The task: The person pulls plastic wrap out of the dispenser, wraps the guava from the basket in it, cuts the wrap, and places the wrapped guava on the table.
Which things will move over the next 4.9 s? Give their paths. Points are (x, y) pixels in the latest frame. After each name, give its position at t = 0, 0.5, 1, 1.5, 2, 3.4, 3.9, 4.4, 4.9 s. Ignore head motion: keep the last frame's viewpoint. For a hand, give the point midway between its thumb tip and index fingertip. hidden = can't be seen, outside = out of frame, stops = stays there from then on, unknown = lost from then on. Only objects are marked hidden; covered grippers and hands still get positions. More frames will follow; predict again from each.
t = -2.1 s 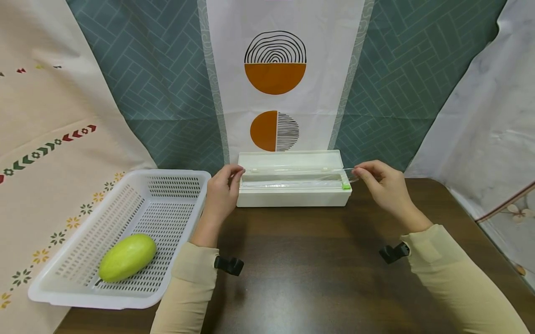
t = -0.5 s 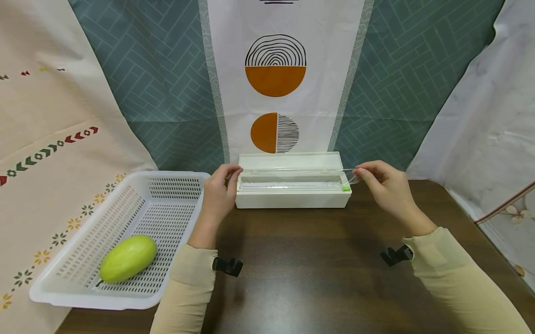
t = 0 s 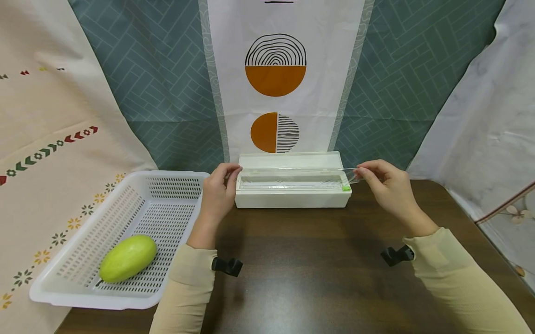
right hand: (356, 171) (358, 170) (359, 169) (360, 167) (362, 167) (365, 163) (367, 162) stops

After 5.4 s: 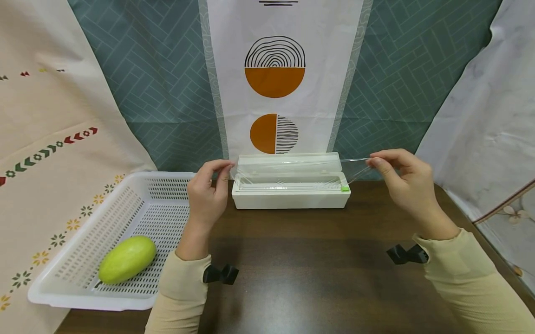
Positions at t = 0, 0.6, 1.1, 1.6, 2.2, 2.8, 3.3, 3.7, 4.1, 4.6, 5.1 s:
clear plastic wrap: (298, 173) (299, 176) (301, 181) (302, 186) (302, 194) (302, 204) (302, 211) (302, 216) (302, 219) (301, 221) (299, 224)
left hand: (227, 165) (228, 170) (230, 176) (232, 185) (235, 194) (240, 205) (246, 213) (247, 220) (250, 226) (252, 231) (252, 235)
right hand: (371, 160) (373, 164) (375, 170) (375, 178) (374, 189) (368, 203) (365, 212) (361, 219) (361, 224) (359, 229) (353, 240)

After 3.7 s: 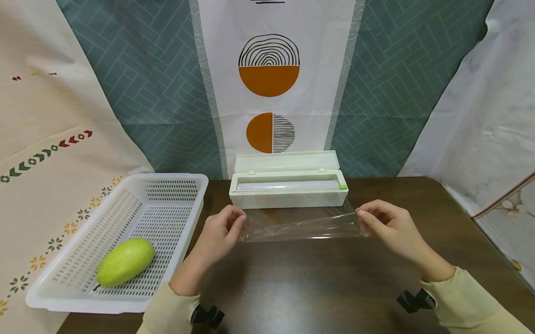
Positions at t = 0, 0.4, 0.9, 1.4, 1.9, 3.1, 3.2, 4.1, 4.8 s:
clear plastic wrap: (298, 215) (298, 218) (297, 221) (296, 224) (296, 226) (292, 227) (292, 228) (293, 232) (294, 235)
left hand: (243, 221) (246, 226) (249, 231) (248, 235) (249, 239) (248, 248) (249, 249) (247, 264) (245, 279)
right hand: (357, 217) (357, 222) (355, 227) (350, 238) (346, 246) (345, 260) (345, 261) (348, 270) (350, 277)

